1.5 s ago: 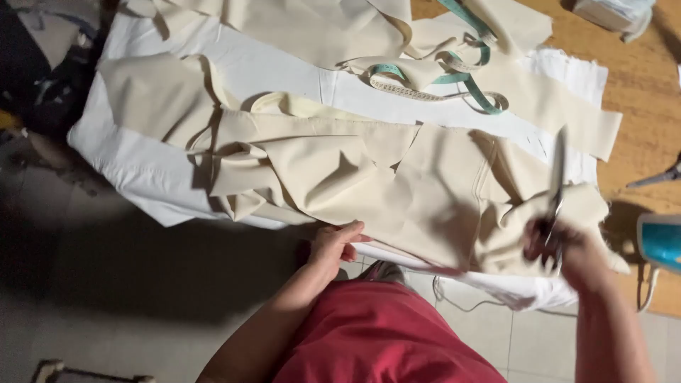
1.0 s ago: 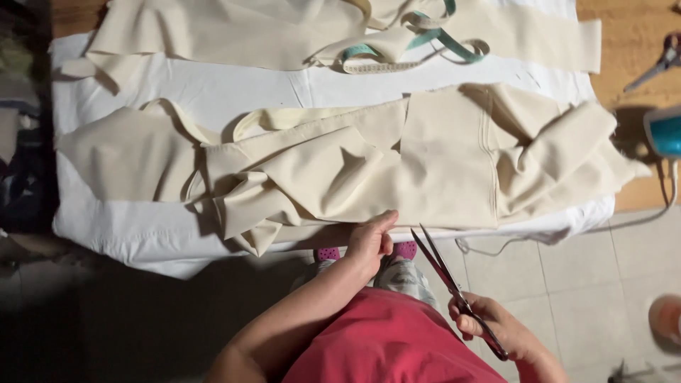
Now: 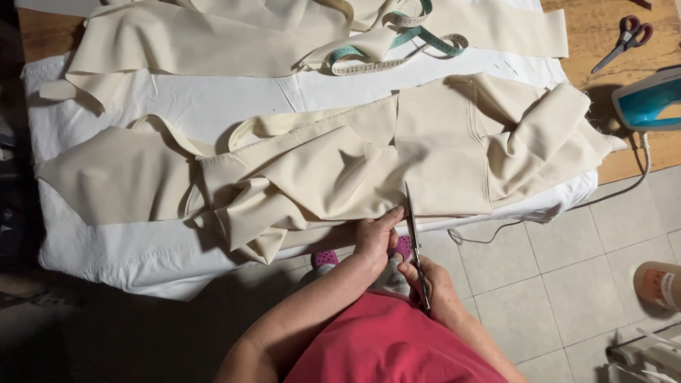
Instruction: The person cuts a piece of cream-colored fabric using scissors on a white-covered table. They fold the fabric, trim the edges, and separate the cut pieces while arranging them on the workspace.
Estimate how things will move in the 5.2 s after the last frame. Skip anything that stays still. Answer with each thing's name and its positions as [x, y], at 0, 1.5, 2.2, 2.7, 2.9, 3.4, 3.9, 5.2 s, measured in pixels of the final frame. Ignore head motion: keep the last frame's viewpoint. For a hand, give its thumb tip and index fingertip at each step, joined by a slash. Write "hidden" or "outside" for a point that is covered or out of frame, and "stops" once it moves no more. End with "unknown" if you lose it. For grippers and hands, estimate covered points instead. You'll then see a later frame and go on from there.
large black-handled tailor's scissors: [415, 249] [415, 232] [418, 220] [415, 209] [417, 204] [420, 189] [480, 173] outside
large cream fabric: [340, 170] [331, 175] [337, 174] [340, 175] [339, 174] [342, 175] [337, 183] [459, 156]
rectangular cream fabric piece: hidden hidden hidden hidden hidden hidden [439, 161] outside
left hand: [403, 207]/[401, 217] [409, 211]/[403, 222] [403, 215]/[400, 203] [403, 216]/[400, 215] [408, 209]/[400, 208] [420, 218]/[417, 220] [348, 239]/[339, 232] [392, 181]/[359, 175]
right hand: [400, 263]/[409, 276] [402, 249]/[404, 268] [401, 236]/[411, 249] [397, 221]/[405, 240] [398, 214]/[407, 235] [403, 202]/[411, 223] [474, 196]/[481, 182] outside

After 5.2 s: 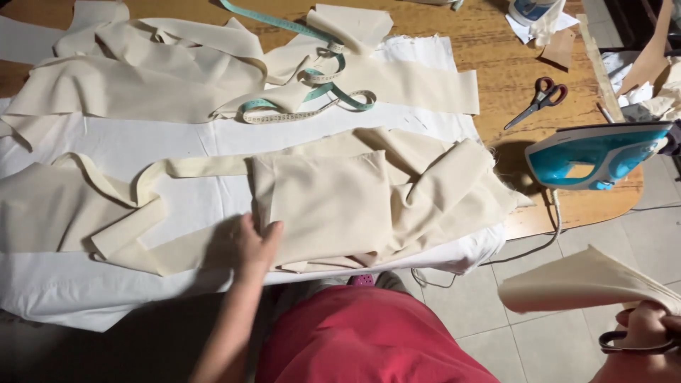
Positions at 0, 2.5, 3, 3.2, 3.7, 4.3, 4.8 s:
large black-handled tailor's scissors: [633, 340] hidden hidden hidden [441, 171] [434, 168] [428, 172]
large cream fabric: [346, 204] outside outside outside outside stops
rectangular cream fabric piece: [585, 285] hidden hidden hidden [362, 133] [347, 210] [344, 226]
left hand: [279, 225]/[254, 216] [343, 47]/[331, 37] [329, 30]/[331, 33] [334, 34]/[338, 31] [367, 136]/[370, 167] [294, 202]/[291, 200] [360, 247]/[351, 255]

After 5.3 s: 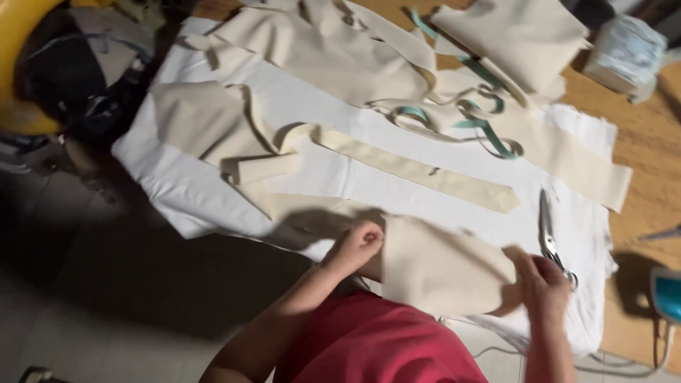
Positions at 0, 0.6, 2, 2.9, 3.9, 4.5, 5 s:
rectangular cream fabric piece: [442, 266] [459, 275] [459, 275] [459, 275] [459, 275] [461, 269] [452, 256]
long narrow cream fabric strap: [367, 154] [358, 152] [415, 165] [427, 161] [364, 132] [383, 126] [383, 126]
left hand: [381, 240]/[379, 237] [334, 155]/[339, 152] [342, 157]/[340, 160] [336, 142]/[363, 143] [231, 74]/[215, 71] [401, 248]/[397, 230] [409, 206]/[401, 203]
right hand: [520, 260]/[524, 259] [393, 219]/[405, 178] [479, 174]/[481, 171] [481, 179]/[483, 181] [491, 208]/[504, 189] [491, 313]/[495, 295] [517, 312]/[523, 312]

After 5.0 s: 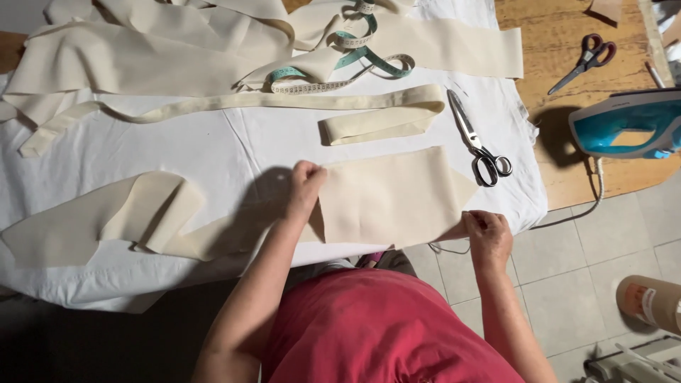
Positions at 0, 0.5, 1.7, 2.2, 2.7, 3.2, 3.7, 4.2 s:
left hand: [327, 171]/[320, 171] [327, 217]/[308, 198] [318, 231]/[324, 215] [321, 178]/[315, 174] [359, 194]/[353, 192] [337, 238]/[346, 222] [364, 220]/[373, 220] [380, 229]/[386, 205]
right hand: [468, 216]/[474, 213] [458, 216]/[465, 218] [345, 235]/[344, 227] [343, 234]/[342, 226] [377, 192]/[369, 200] [387, 212]/[392, 210] [386, 222]/[391, 217] [393, 225]/[402, 216]

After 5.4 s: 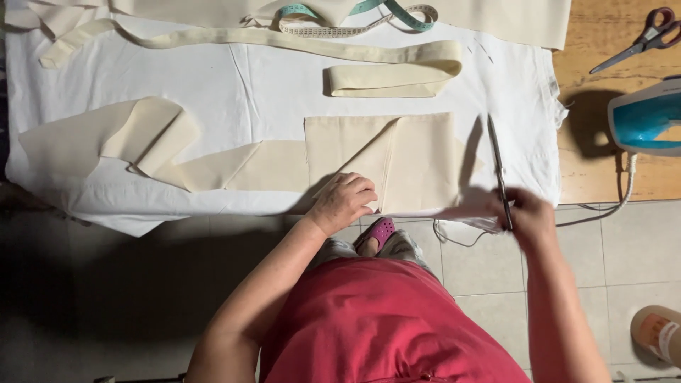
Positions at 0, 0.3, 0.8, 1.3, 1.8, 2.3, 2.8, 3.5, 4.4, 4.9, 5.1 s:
large black-handled tailor's scissors: [500, 181] [449, 266] [401, 284] [393, 267] [395, 274] [388, 279] [387, 275] [422, 252] [503, 148] stops
rectangular cream fabric piece: [388, 162] [385, 160] [383, 158] [383, 158] [386, 157] [384, 157] [381, 159] [376, 159] stops
left hand: [370, 209]/[373, 201] [374, 193]/[373, 186] [367, 207]/[374, 196] [370, 209]/[372, 198] [371, 202]/[372, 198] [371, 189]/[370, 185] [371, 188]/[368, 184] [317, 132]/[308, 107] [317, 134]/[310, 123] [316, 136]/[303, 130] [313, 133]/[305, 129]
right hand: [493, 209]/[496, 192] [444, 299]/[444, 287] [403, 312]/[392, 303] [394, 296]/[385, 287] [396, 301]/[386, 289] [390, 305]/[383, 299] [390, 301]/[382, 293] [408, 273]/[418, 262] [481, 160]/[482, 147] [418, 140]/[439, 118] [417, 141]/[440, 117]

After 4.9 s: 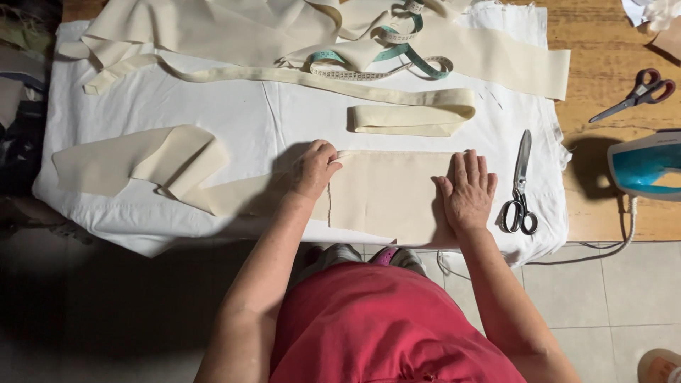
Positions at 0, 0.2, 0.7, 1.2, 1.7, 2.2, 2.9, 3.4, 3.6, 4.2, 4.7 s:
rectangular cream fabric piece: [396, 197] [396, 195] [396, 193] [397, 184] [395, 189] [396, 187] [415, 186] [414, 186] [414, 187] [416, 194] [416, 193]
left hand: [342, 168]/[331, 162] [339, 165]/[333, 161] [339, 154]/[331, 150] [346, 164]/[339, 152] [342, 147]/[340, 150] [340, 154]/[340, 151] [377, 189]/[388, 153] [349, 210]/[356, 209] [346, 213]/[350, 214] [343, 211]/[349, 214] [339, 210]/[345, 212]
right hand: [439, 176]/[457, 156] [438, 177]/[458, 156] [439, 176]/[460, 155] [395, 204]/[397, 190] [356, 227]/[358, 221] [331, 232]/[343, 213] [376, 191]/[380, 195] [389, 203]/[397, 205] [401, 216]/[404, 222] [407, 228]/[406, 236] [406, 227]/[405, 237]

